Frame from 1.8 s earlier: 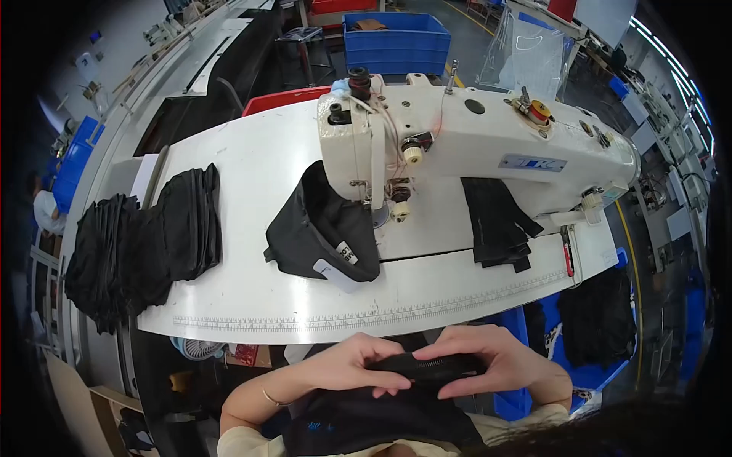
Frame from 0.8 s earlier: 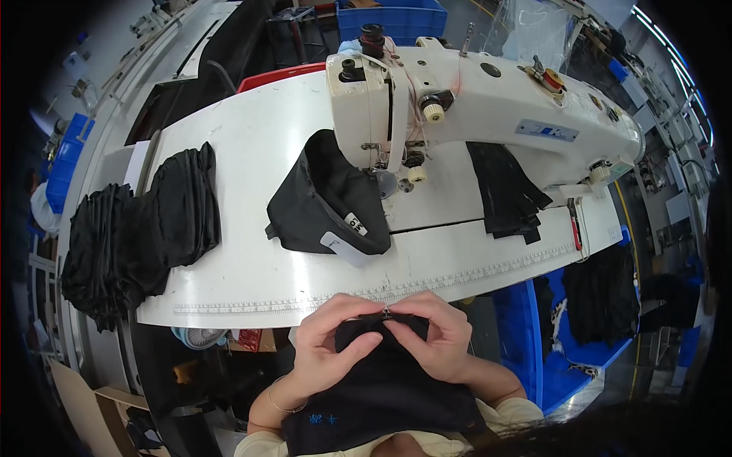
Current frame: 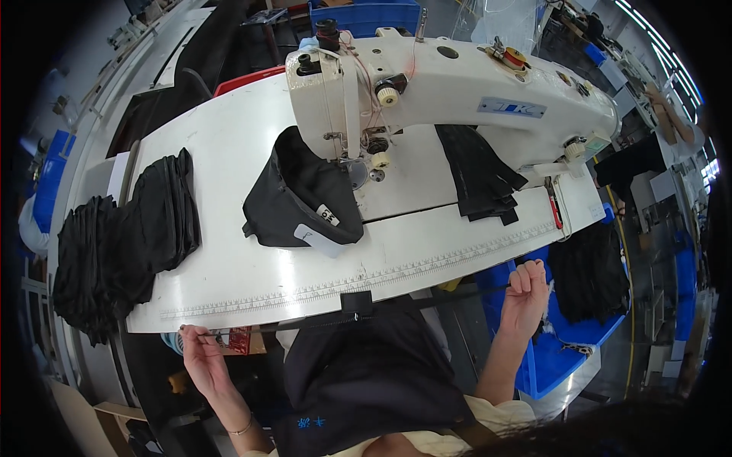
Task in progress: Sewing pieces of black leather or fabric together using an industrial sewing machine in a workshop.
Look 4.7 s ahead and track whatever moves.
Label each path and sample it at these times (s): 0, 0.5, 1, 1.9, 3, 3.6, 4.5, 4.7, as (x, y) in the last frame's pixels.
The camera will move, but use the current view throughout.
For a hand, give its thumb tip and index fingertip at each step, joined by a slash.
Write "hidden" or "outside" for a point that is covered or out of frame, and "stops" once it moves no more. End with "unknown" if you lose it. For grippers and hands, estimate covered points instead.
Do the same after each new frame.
black zipper strip: (357, 311) (355, 324) (363, 267) hidden hidden hidden hidden (358, 275)
black fabric pouch with white labels: (302, 199) (302, 199) (282, 191) hidden hidden hidden hidden hidden
left hand: (182, 332)/(184, 326) (351, 329)/(353, 328) (314, 239)/(316, 216) (331, 250)/(336, 229) (328, 256)/(329, 227) (325, 249)/(336, 229) (324, 227)/(333, 212) (328, 229)/(337, 213)
right hand: (543, 264)/(537, 262) (356, 350)/(351, 341) (377, 268)/(360, 245) (373, 229)/(371, 223) (368, 255)/(355, 244) (371, 257)/(372, 249) (359, 251)/(348, 234) (366, 253)/(356, 238)

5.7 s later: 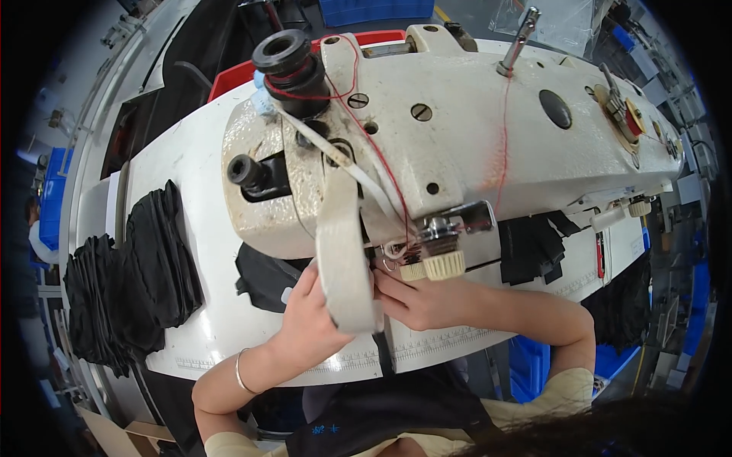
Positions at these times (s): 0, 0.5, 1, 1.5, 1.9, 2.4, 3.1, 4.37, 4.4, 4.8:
black zipper strip: (382, 345) (376, 322) (377, 321) (378, 319) (388, 328) (390, 362) (384, 302) stops
black fabric pouch with white labels: (272, 278) (271, 306) (293, 301) (318, 294) (316, 293) (322, 288) (315, 289) (320, 301) stops
left hand: (351, 295)/(373, 269) (342, 307)/(360, 287) (349, 300)/(362, 274) (355, 386)/(357, 381) (358, 371)/(349, 369) (333, 385)/(336, 373) (290, 325)/(275, 291) (309, 327)/(302, 317) (308, 327)/(304, 316) (314, 338)/(321, 322)
right hand: (394, 301)/(383, 289) (398, 315)/(384, 293) (405, 309)/(403, 296) (398, 373)/(381, 366) (403, 389)/(385, 364) (369, 375)/(369, 342) (359, 342)/(357, 330) (365, 345)/(359, 334) (366, 344)/(359, 332) (361, 334)/(354, 319)

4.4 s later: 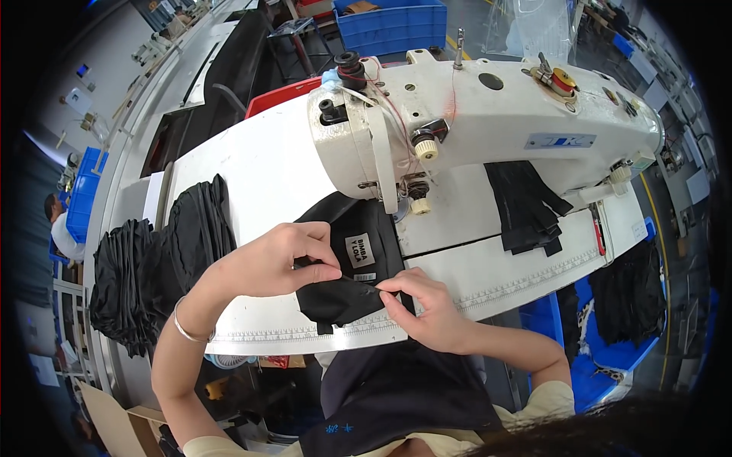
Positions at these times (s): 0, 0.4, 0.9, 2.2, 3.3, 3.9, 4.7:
black fabric pouch with white labels: (347, 258) (349, 258) (349, 259) (349, 263) (358, 263) (359, 271) (361, 264)
left hand: (336, 276)/(332, 271) (339, 286)/(346, 275) (330, 288)/(347, 280) (332, 305)/(347, 290) (353, 294)/(351, 284) (354, 306)/(377, 265) (352, 275)/(357, 271)
right hand: (384, 304)/(378, 292) (380, 292)/(374, 278) (370, 299)/(363, 285) (374, 302)/(371, 287) (377, 289)/(384, 279) (387, 277)/(391, 273) (367, 299)/(381, 276)

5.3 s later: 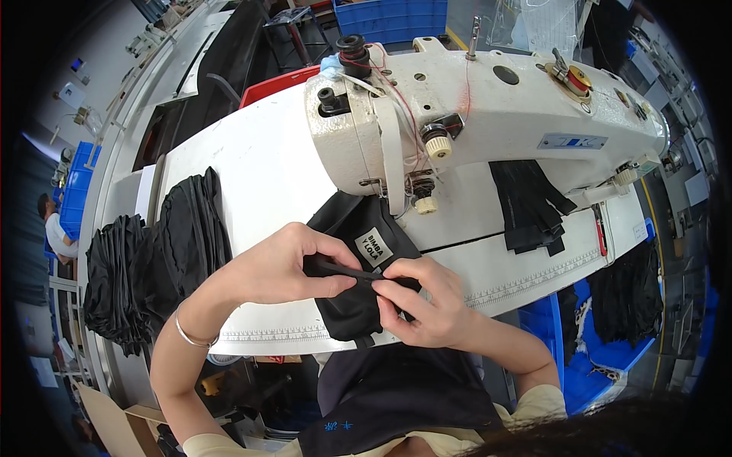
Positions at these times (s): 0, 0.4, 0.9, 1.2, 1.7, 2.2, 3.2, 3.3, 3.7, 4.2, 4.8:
black zipper strip: (410, 325) (410, 325) (410, 325) (410, 325) (410, 325) (410, 325) (410, 325) (410, 325) (410, 325) (400, 278) (403, 288)
black fabric pouch with white labels: (360, 265) (360, 265) (359, 265) (357, 265) (358, 265) (360, 265) (357, 264) (354, 264) (346, 266) (329, 247) (347, 266)
left hand: (345, 287)/(352, 277) (348, 291)/(354, 281) (354, 286)/(357, 278) (356, 289)/(358, 279) (357, 292)/(364, 279) (360, 293)/(368, 282) (355, 296)/(363, 287) (342, 295)/(355, 286) (323, 283)/(350, 265) (351, 290)/(338, 288) (377, 346)/(383, 331)
right hand: (383, 296)/(386, 287) (383, 283)/(385, 269) (388, 282)/(388, 265) (387, 280)/(377, 272) (385, 289)/(386, 277) (385, 284)/(388, 276) (380, 297)/(382, 291) (383, 296)/(381, 290) (377, 302)/(373, 294) (418, 342)/(399, 325) (430, 353)/(416, 334)

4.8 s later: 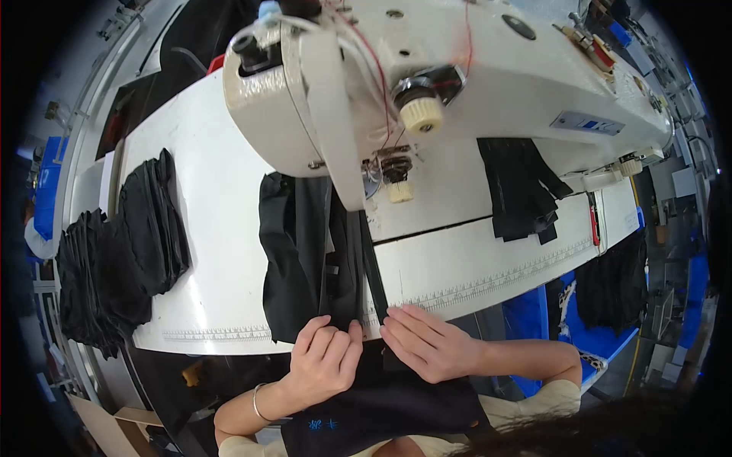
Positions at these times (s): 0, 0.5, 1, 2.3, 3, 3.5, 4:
black zipper strip: (375, 280) (373, 288) (377, 290) hidden hidden (408, 300) (406, 291)
black fabric pouch with white labels: (311, 254) (308, 254) (312, 263) (315, 275) (297, 263) hidden hidden
left hand: (349, 342)/(355, 326) (334, 323)/(341, 314) (349, 345)/(368, 326) (354, 341)/(369, 319) (346, 315)/(367, 283) (334, 244)/(342, 218) (328, 242)/(332, 213)

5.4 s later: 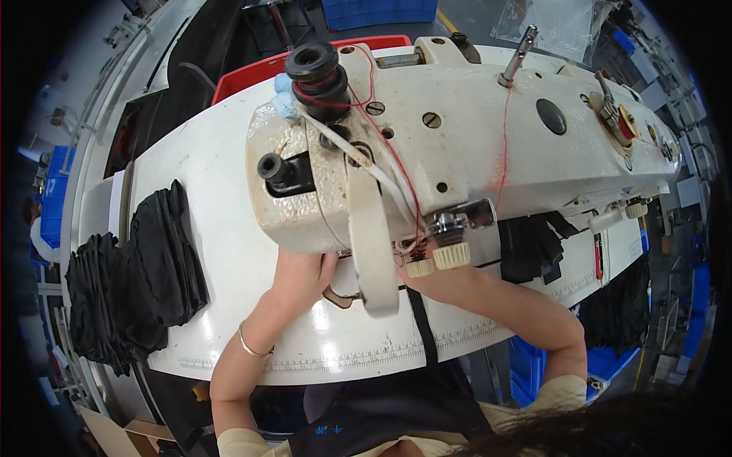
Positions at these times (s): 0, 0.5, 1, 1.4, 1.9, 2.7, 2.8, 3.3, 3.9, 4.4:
black zipper strip: (422, 322) (362, 377) (374, 358) (359, 331) (374, 318) (388, 382) stops
black fabric pouch with white labels: hidden (284, 300) (266, 309) (260, 301) (249, 257) (272, 260) (280, 255) (264, 269) (276, 274) (283, 277)
left hand: (338, 249)/(340, 236) (320, 308)/(324, 300) (336, 277)/(319, 240) (340, 273)/(339, 261) (345, 230)/(347, 201) (238, 325)/(255, 305) (230, 315)/(251, 288) (197, 255)/(215, 243) (228, 320)/(249, 273) (322, 289)/(316, 268)
right hand: (403, 259)/(398, 250) (374, 349)/(381, 338) (353, 271)/(350, 264) (387, 321)/(367, 316) (405, 276)/(379, 263) (370, 354)/(353, 347) (329, 300)/(315, 279) (323, 281)/(314, 270) (309, 269)/(287, 248) (335, 279)/(331, 269)

